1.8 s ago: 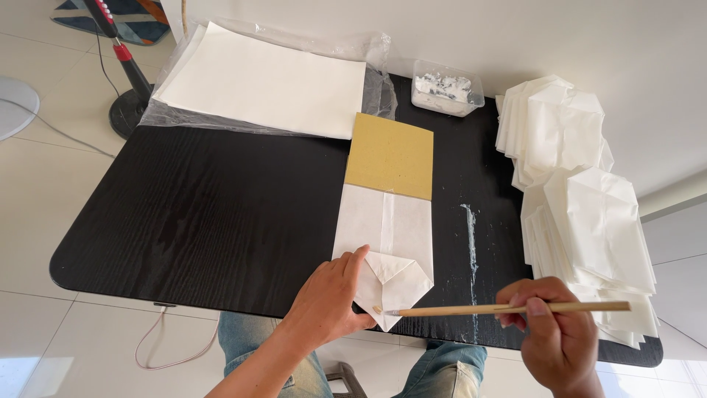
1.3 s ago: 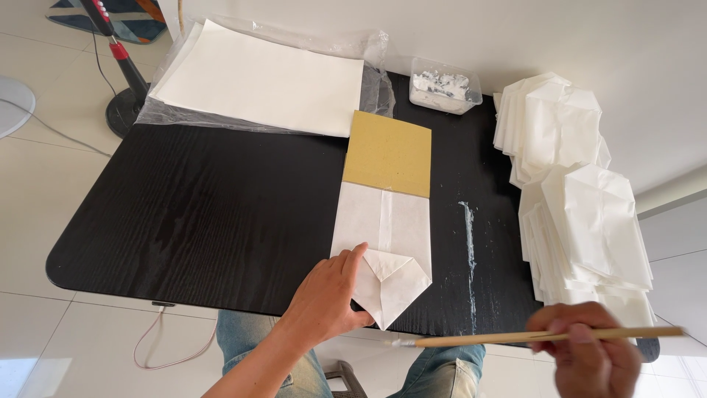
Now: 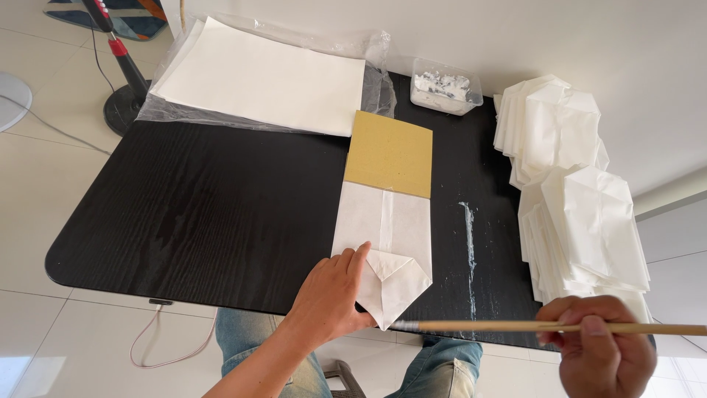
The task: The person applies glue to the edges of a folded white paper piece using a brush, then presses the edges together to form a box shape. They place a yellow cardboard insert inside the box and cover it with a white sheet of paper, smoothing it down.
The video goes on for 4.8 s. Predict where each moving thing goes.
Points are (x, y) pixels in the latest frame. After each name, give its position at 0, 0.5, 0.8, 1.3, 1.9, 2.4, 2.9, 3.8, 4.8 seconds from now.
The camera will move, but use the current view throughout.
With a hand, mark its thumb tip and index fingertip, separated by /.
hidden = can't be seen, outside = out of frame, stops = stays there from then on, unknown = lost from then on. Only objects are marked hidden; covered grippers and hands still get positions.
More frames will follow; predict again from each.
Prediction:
wooden glue brush: (549, 326) (494, 278) (488, 277) (492, 308) (494, 279) (505, 300) (557, 315) (497, 328) (508, 329)
right hand: (586, 319)/(564, 323) (521, 259)/(503, 276) (510, 257)/(492, 274) (519, 286)/(500, 301) (520, 263)/(504, 278) (537, 281)/(514, 295) (601, 304)/(576, 315) (527, 312)/(506, 325) (532, 316)/(512, 324)

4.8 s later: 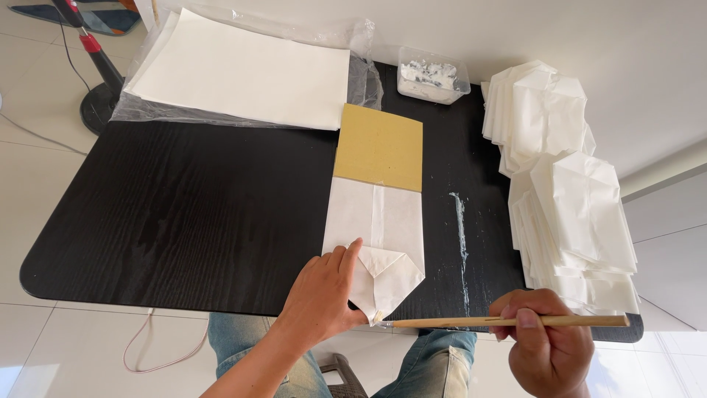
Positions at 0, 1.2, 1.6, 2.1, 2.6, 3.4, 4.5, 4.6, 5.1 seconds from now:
wooden glue brush: (504, 322) (479, 294) (511, 320) (510, 326) (548, 257) (473, 97) (499, 101) stops
folded white paper bag: (376, 245) (376, 244) (376, 244) (378, 244) (380, 243) (381, 236) (379, 222) (378, 221) (373, 234)
left hand: (369, 315)/(359, 242) (374, 318)/(359, 242) (374, 319)/(360, 241) (369, 310)/(359, 240) (376, 311)/(364, 237) (388, 283)/(357, 225) (376, 254)/(369, 230) (375, 247)/(368, 231) (360, 269)/(363, 283)
right hand: (528, 307)/(508, 316) (508, 275)/(492, 290) (547, 301)/(525, 316) (545, 304)/(527, 322) (666, 268)/(632, 283) (491, 87)/(480, 92) (431, 348)/(423, 316) (436, 352)/(429, 321) (408, 306)/(413, 268)

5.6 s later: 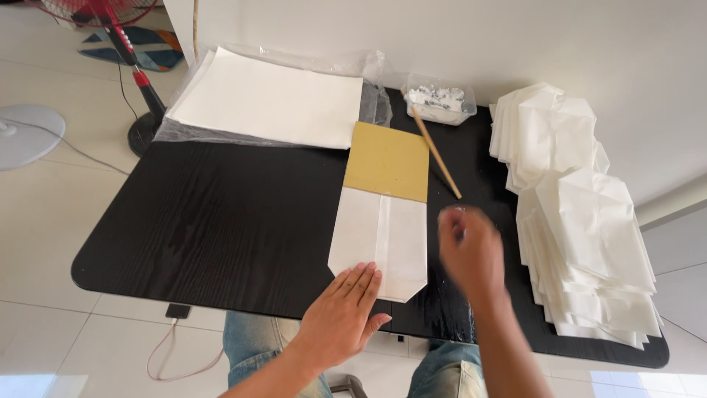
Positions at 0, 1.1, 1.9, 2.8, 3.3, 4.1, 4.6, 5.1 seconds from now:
wooden glue brush: (435, 153) (453, 113) (464, 118) stops
folded white paper bag: (380, 243) (381, 241) (383, 243) (386, 308) (386, 308) (371, 333) stops
yellow cardboard template: (387, 164) (387, 164) (388, 162) (376, 235) (381, 245) (375, 261) stops
left hand: (389, 319)/(380, 274) (393, 313)/(385, 275) (366, 260)/(358, 238) (391, 357)/(379, 307) (397, 297)/(376, 253) (369, 337)/(364, 379) (376, 334)/(358, 371) (378, 336)/(370, 376)
right hand: (446, 218)/(443, 220) (461, 131)/(466, 127) (417, 180)/(440, 165) (422, 220)/(414, 222) (379, 186)/(400, 180) (381, 188)/(402, 208) stops

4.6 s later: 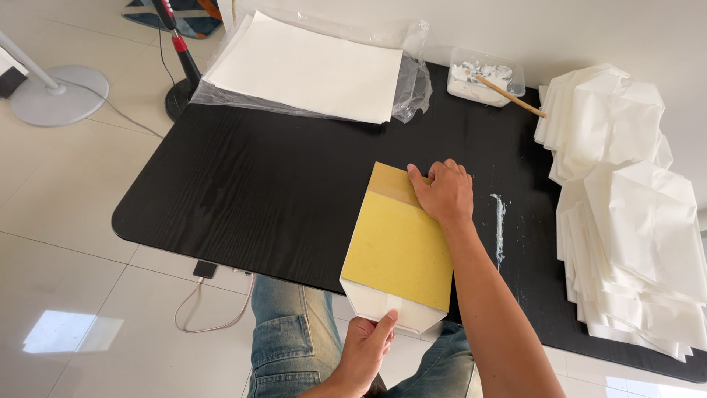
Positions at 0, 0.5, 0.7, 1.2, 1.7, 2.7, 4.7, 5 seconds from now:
folded white paper bag: (391, 306) (393, 310) (393, 309) (392, 309) (393, 318) (391, 324) (403, 354) (495, 335)
left hand: (394, 312)/(374, 345) (396, 314)/(386, 351) (395, 315)/(387, 352) (395, 315)/(388, 351) (394, 340)/(380, 377) (387, 338)/(422, 371) (355, 360)/(353, 367) (454, 332)/(454, 316)
right hand: (412, 168)/(432, 189) (414, 164)/(436, 188) (412, 165)/(433, 189) (412, 165)/(433, 189) (412, 163)/(436, 187) (410, 164)/(433, 186) (471, 353)/(437, 291) (545, 325)/(545, 295)

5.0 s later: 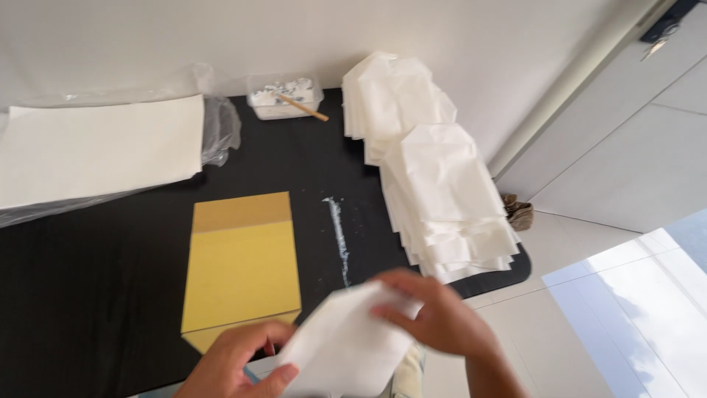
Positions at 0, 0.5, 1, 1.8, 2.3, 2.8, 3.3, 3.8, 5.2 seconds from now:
folded white paper bag: (346, 343) (445, 174) (451, 171) stops
yellow cardboard template: (242, 271) (247, 269) (254, 272) (258, 273) (276, 259) (268, 257) stops
white paper sheet: (99, 150) (99, 150) (99, 150) (99, 150) (99, 150) (99, 150) (99, 150) (89, 149) (110, 186)
left hand: (293, 368)/(300, 347) (266, 317)/(263, 315) (247, 337)/(232, 297) (197, 294)/(168, 236) (165, 230)/(165, 217) (158, 229)/(145, 206) (134, 214)/(128, 198) (135, 214)/(123, 197) (92, 199)/(73, 241)
right hand: (377, 312)/(374, 282) (466, 147)/(488, 131) (423, 144)/(452, 124) (262, 249)/(298, 215) (197, 230)/(230, 196) (174, 182)/(181, 158) (170, 166)/(173, 163) (160, 165)/(163, 164) (289, 357)/(278, 283)

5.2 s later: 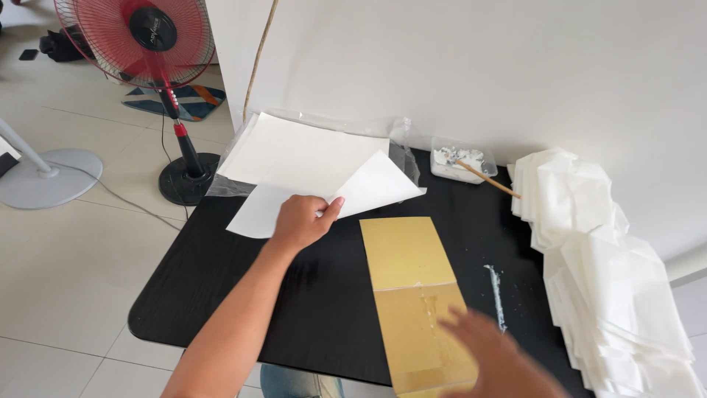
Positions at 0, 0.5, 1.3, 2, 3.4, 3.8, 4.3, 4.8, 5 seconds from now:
yellow cardboard template: (418, 298) (429, 301) (403, 277) (399, 275) (390, 267) stops
white paper sheet: (326, 190) (278, 273) (339, 330) (352, 334) (375, 328) stops
left hand: (340, 200)/(313, 225) (273, 305)/(264, 353) (348, 342)/(332, 309) (338, 340)/(338, 313) (345, 324)/(333, 288) (355, 330)/(350, 301) (354, 331)/(349, 298) (338, 320)/(335, 296) (274, 337)/(252, 388)
right hand: (441, 395)/(441, 321) outside/(460, 385) (402, 363)/(402, 352) (394, 367)/(400, 350) (395, 357)/(400, 339) (395, 356)/(403, 335) stops

